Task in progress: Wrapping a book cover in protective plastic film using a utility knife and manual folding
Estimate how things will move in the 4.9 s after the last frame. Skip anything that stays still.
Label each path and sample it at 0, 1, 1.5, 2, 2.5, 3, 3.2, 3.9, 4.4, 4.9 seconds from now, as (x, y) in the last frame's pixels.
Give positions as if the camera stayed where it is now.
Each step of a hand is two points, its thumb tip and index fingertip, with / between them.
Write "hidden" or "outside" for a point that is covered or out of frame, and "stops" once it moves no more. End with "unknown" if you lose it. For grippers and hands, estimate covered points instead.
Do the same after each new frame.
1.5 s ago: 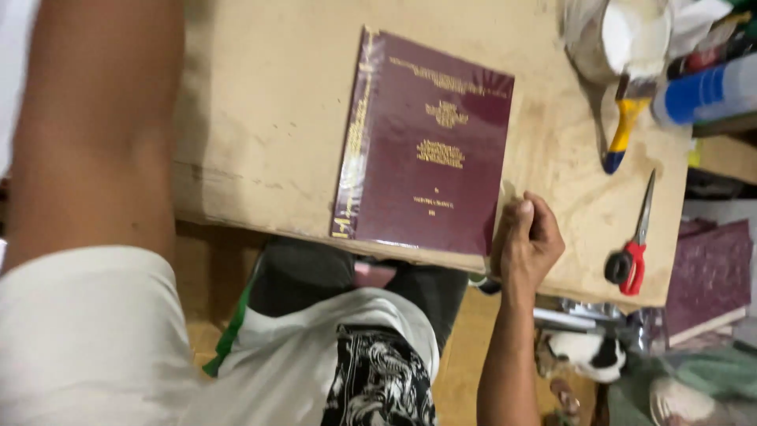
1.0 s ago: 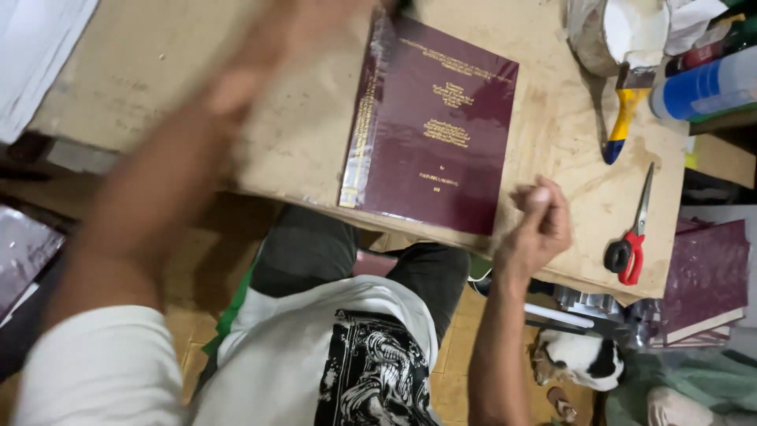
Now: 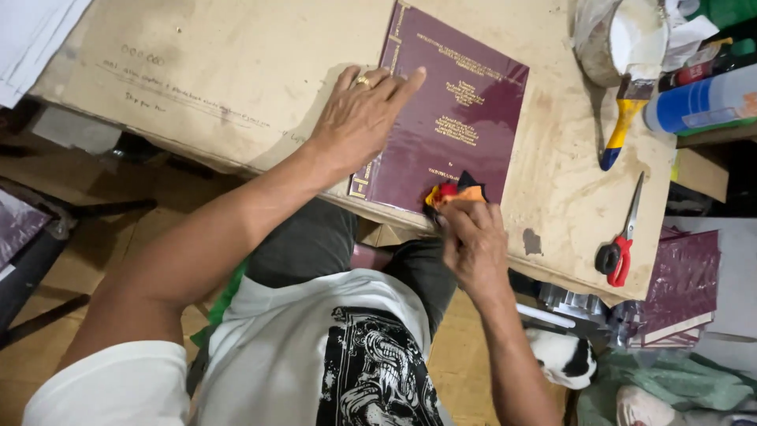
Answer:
black, orange and red cloth: (455, 195) (420, 230) (381, 261) (401, 264) (473, 227) (379, 143) (406, 12) (452, 244) hidden hidden
left hand: (369, 116)/(417, 69) (409, 136)/(419, 83) (380, 325)/(386, 318) (391, 318)/(401, 277) (402, 297)/(411, 251) (391, 246)/(397, 208) (389, 250)/(398, 203) (435, 291)/(454, 229) unknown
right hand: (440, 219)/(434, 206) (424, 247)/(417, 231) (411, 297)/(395, 280) (413, 293)/(397, 254) (479, 232)/(485, 208) (384, 157)/(389, 154) (409, 27)/(420, 32) (462, 236)/(461, 218) (533, 190)/(538, 180) (540, 197)/(513, 202)

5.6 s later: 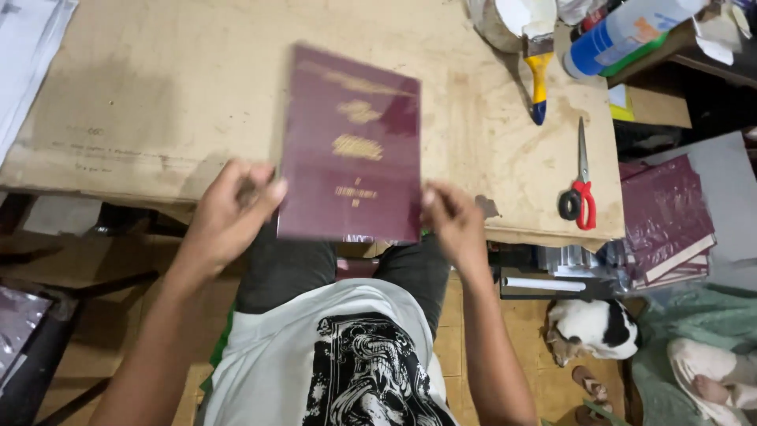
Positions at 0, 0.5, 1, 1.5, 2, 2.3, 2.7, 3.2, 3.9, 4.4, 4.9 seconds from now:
maroon hardbound book with gold lettering: (352, 148) (351, 180) (344, 202) (354, 170) (362, 156) (366, 156) (375, 150) (412, 117) (427, 121) (411, 121) (418, 121)
left hand: (280, 187)/(263, 185) (280, 233)/(289, 222) (257, 224)/(291, 226) (248, 218)/(283, 244) (243, 222)/(272, 239) (244, 227)/(274, 237) (247, 221)/(278, 230) (251, 192)/(274, 209) (265, 188)/(254, 222) (254, 186)/(247, 221) (260, 189)/(253, 224)
right hand: (428, 195)/(427, 184) (437, 246)/(424, 248) (424, 270)/(417, 261) (434, 262)/(428, 241) (447, 269)/(440, 244) (450, 272)/(444, 248) (454, 268)/(448, 243) (488, 253)/(484, 220) (380, 301)/(382, 271) (393, 309)/(367, 309) (446, 277)/(443, 269)

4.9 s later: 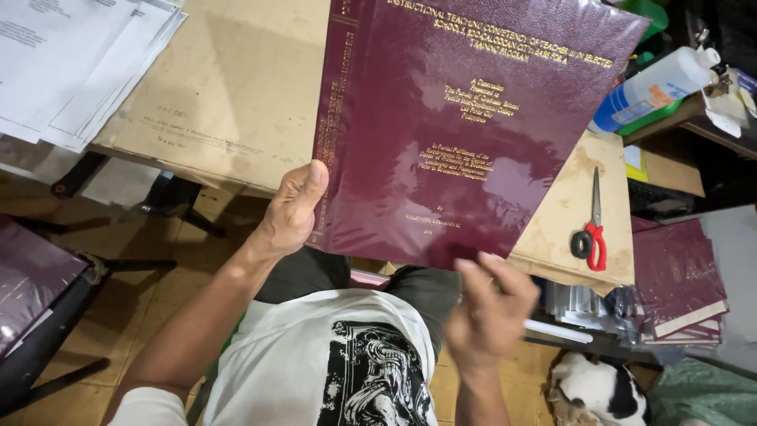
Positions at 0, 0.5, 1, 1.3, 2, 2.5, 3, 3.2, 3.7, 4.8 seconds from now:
maroon hardbound book with gold lettering: (461, 130) (467, 136) (455, 133) (450, 135) (437, 141) (439, 86) (438, 90) (435, 91) stops
left hand: (321, 167)/(305, 200) (329, 168)/(315, 201) (317, 167)/(300, 199) (311, 173)/(295, 206) (300, 174)/(321, 199) (351, 101)/(367, 111) (354, 94)/(372, 89) (347, 98)/(365, 94) (351, 95)/(367, 82) (335, 115)/(351, 107)
right hand: (466, 273)/(466, 262) (368, 290)/(383, 253) (447, 300)/(447, 284) (513, 267)/(499, 246) (489, 270)/(468, 254) (480, 182)/(483, 157) (475, 184)/(478, 162) (474, 187)/(477, 167) stops

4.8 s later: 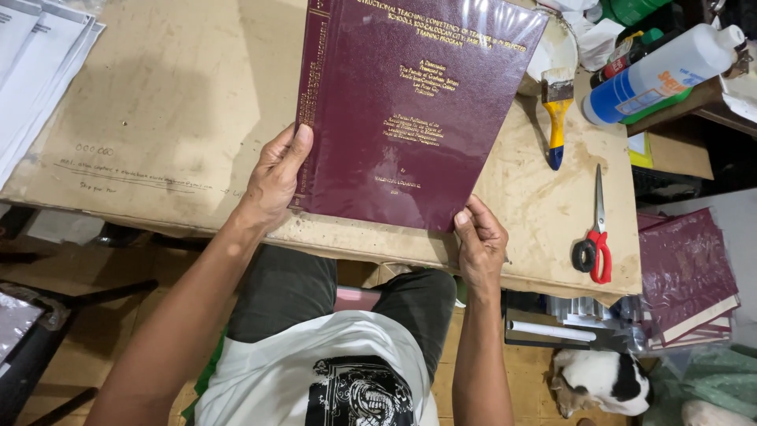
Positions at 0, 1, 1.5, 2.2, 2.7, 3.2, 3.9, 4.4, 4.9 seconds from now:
maroon hardbound book with gold lettering: (408, 109) (412, 113) (410, 115) (414, 123) (393, 173) (386, 164) (432, 168) stops
left hand: (296, 138)/(314, 126) (298, 138)/(316, 124) (303, 137)/(327, 124) (309, 147)/(331, 119) (352, 247)/(372, 214) (380, 264)/(383, 242) (272, 221)/(330, 231) (275, 220)/(327, 224) (277, 220)/(326, 217)
right hand: (460, 216)/(464, 193) (462, 213)/(466, 186) (461, 217)/(465, 193) (463, 215)/(466, 190) (499, 211)/(493, 186) (468, 232)/(459, 225) (523, 243)/(516, 212) (527, 244)/(522, 208) (530, 246)/(525, 208)

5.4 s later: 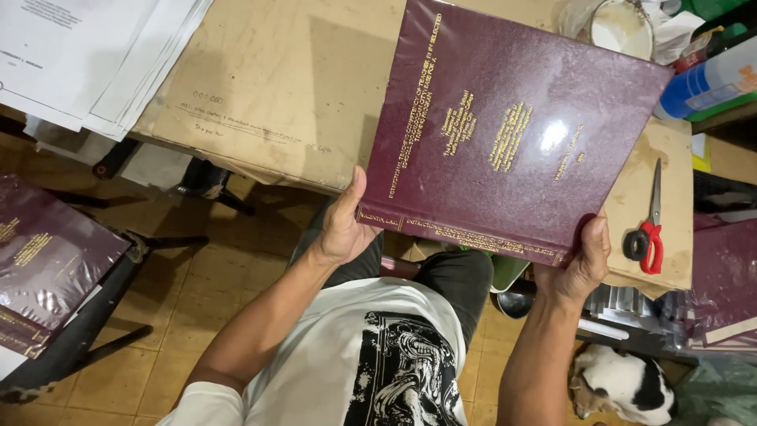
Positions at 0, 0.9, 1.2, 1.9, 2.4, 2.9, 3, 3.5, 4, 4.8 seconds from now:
maroon hardbound book with gold lettering: (506, 136) (327, 100) (5, 212) (39, 283) stops
maroon book cover with loose plastic film: (725, 280) (725, 280) (725, 280) (725, 280) (725, 280) (725, 280) (725, 280) outside outside outside
left hand: (361, 166)/(406, 162) (285, 185)/(286, 161) outside (47, 321)/(9, 336) (320, 274)/(305, 282) (367, 276)/(333, 235) (374, 267)/(341, 227) (371, 264)/(348, 218) (373, 263)/(348, 214) (639, 237)/(632, 156)
right hand: (603, 216)/(601, 180) (408, 206)/(399, 177) (386, 211)/(377, 181) (433, 229)/(427, 214) (471, 300)/(472, 296) (647, 348)/(639, 348) (680, 359)/(668, 358) (724, 349)/(725, 349) (756, 323)/outside (715, 348)/(728, 329)

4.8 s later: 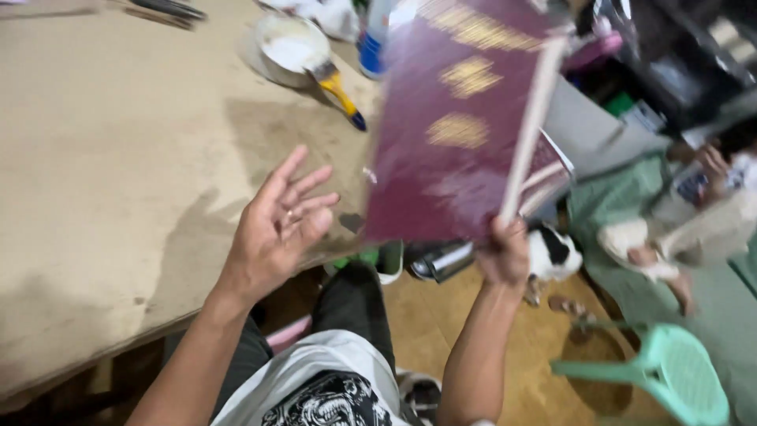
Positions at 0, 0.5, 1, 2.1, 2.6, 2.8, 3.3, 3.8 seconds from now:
maroon book cover with loose plastic film: (464, 118) (238, 219) (208, 229) (164, 253) (180, 239) (179, 238) (170, 243) (147, 257)
left hand: (324, 220)/(297, 153) (184, 229)/(146, 197) (272, 337)/(241, 274) outside outside outside outside outside
right hand: (494, 225)/(495, 205) (348, 247)/(347, 238) (337, 239)/(330, 226) (352, 252)/(356, 243) (370, 236)/(363, 230) (372, 238)/(361, 232) (373, 237)/(364, 234) (376, 234)/(368, 230)

